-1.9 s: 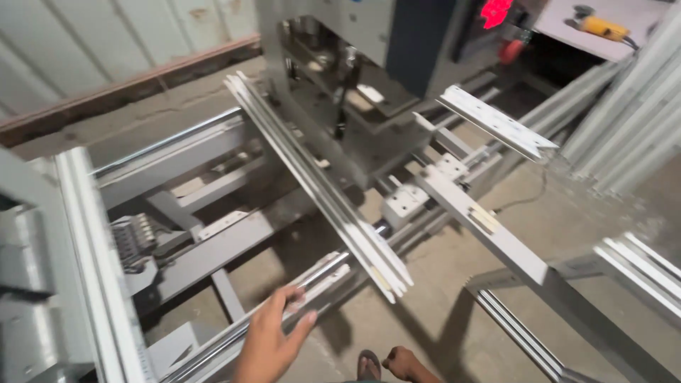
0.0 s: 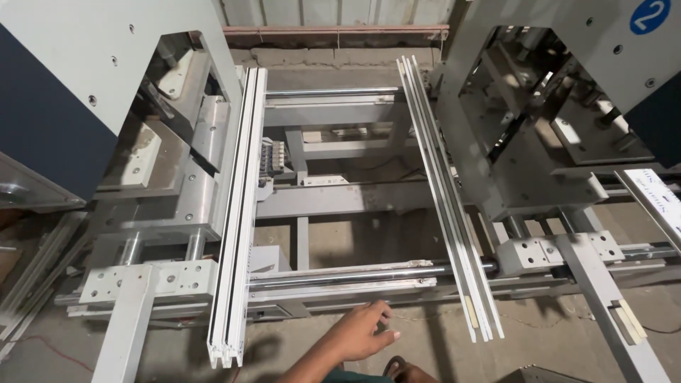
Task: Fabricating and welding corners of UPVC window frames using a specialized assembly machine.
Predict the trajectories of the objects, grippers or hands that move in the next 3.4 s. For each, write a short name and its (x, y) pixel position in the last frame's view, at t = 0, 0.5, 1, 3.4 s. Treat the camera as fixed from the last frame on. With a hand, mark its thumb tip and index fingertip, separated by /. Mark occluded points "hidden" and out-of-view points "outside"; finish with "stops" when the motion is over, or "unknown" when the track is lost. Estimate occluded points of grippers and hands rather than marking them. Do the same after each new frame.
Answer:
white UPVC profile with printed film: (660, 200) (660, 200) (660, 200) (636, 154)
narrow white UPVC profile with printed film: (646, 204) (646, 204) (646, 204) (608, 152)
left hand: (397, 336)/(388, 315) (393, 336)/(384, 317) (385, 344)/(379, 324) (531, 295)/(522, 298)

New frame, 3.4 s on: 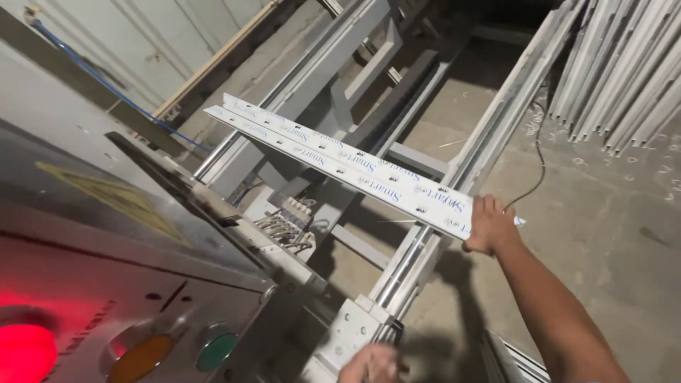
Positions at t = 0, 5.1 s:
left hand: (393, 359)/(394, 358) (135, 331)/(118, 357)

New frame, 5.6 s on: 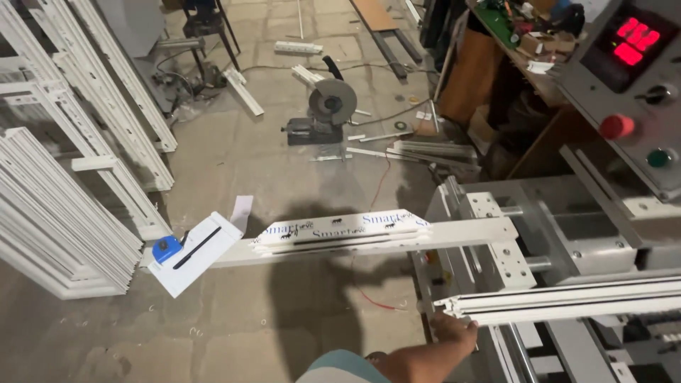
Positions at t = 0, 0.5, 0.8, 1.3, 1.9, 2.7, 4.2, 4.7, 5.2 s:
white grooved UPVC profile with black gasket: (596, 299) (565, 268) (562, 257) (557, 258) (593, 278) (563, 227) stops
narrow white UPVC profile with printed film: hidden outside outside outside outside outside (679, 380) stops
left hand: (474, 324)/(437, 310) (431, 311)/(394, 311) (436, 298)/(422, 307) (417, 305)/(414, 312) (398, 282)/(392, 301) (398, 358)/(388, 366) (402, 382)/(400, 379) unknown

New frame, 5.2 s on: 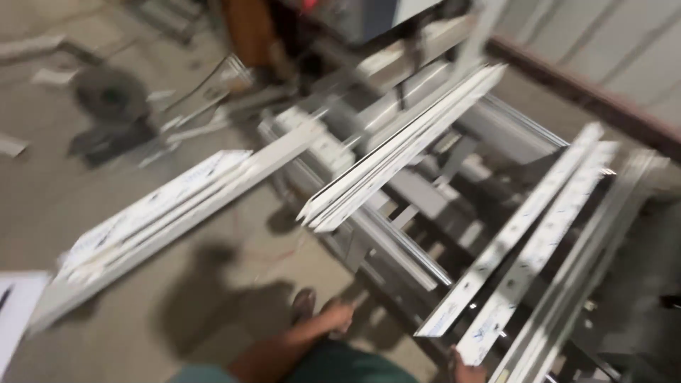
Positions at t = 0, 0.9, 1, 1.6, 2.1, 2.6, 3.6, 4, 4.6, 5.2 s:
white UPVC profile with printed film: (539, 253) (529, 236) (529, 236) (529, 236) (529, 236) (529, 236) (520, 213) (521, 219) (522, 214) (526, 220)
small cream plastic block: outside outside outside outside outside outside outside (486, 367) (469, 358) (464, 361)
left hand: (357, 331)/(354, 327) (292, 288)/(287, 298) (300, 286)/(293, 296) (341, 334)/(335, 343) (314, 299)/(312, 313) (373, 318)/(365, 319) (474, 294)/(469, 288) (490, 286)/(480, 292) (485, 304)/(467, 279) (493, 293)/(480, 285)
right hand: (455, 343)/(459, 347) (380, 373)/outside outside outside outside outside outside (583, 345)/(571, 329) (543, 324)/(535, 315) (534, 335)/(524, 329)

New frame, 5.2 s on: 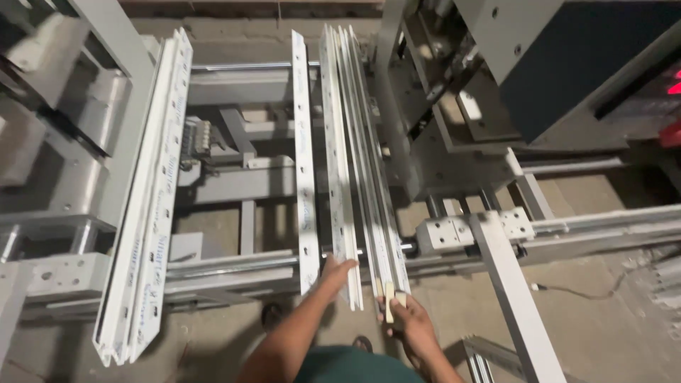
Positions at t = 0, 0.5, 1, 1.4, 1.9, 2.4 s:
white UPVC profile with printed film: (339, 165) (338, 166) (343, 168) (350, 171) (348, 187) (353, 189)
small cream plastic block: (389, 302) (384, 293) (382, 276) (361, 276) (356, 282) (357, 284)
left hand: (355, 263)/(345, 258) (347, 254)/(352, 255) (349, 257)/(358, 260) (354, 259)/(366, 265) (351, 261)/(364, 270) (352, 261)/(364, 273)
right hand: (393, 301)/(385, 298) (378, 297)/(377, 285) (385, 281)/(382, 267) (361, 283)/(364, 264) (356, 293)/(356, 273) (355, 295)/(359, 274)

